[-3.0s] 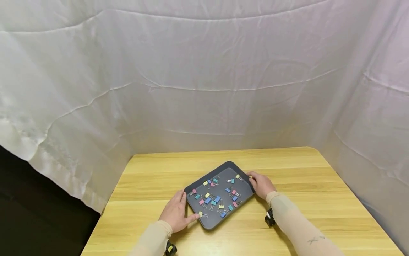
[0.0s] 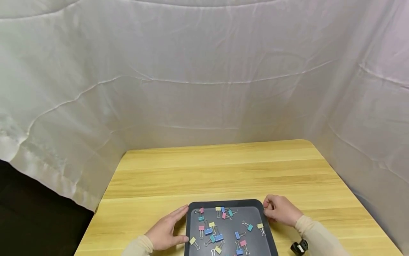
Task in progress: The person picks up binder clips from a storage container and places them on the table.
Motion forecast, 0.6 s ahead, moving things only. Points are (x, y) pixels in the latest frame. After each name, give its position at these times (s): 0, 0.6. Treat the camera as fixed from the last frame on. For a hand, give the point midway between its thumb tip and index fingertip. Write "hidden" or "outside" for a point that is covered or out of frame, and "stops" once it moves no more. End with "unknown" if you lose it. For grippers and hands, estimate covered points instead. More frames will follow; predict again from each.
left hand: (189, 221) (185, 210)
right hand: (266, 210) (249, 191)

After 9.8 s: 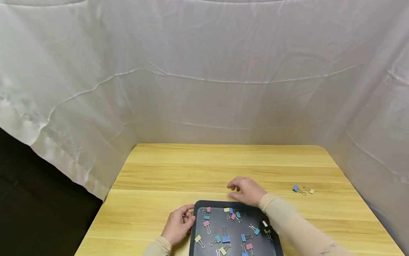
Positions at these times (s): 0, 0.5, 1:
right hand: (229, 191) (201, 232) (198, 244)

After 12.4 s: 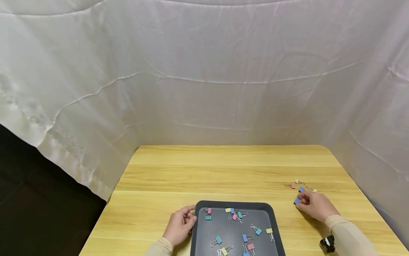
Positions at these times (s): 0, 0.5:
right hand: (298, 203) (286, 190)

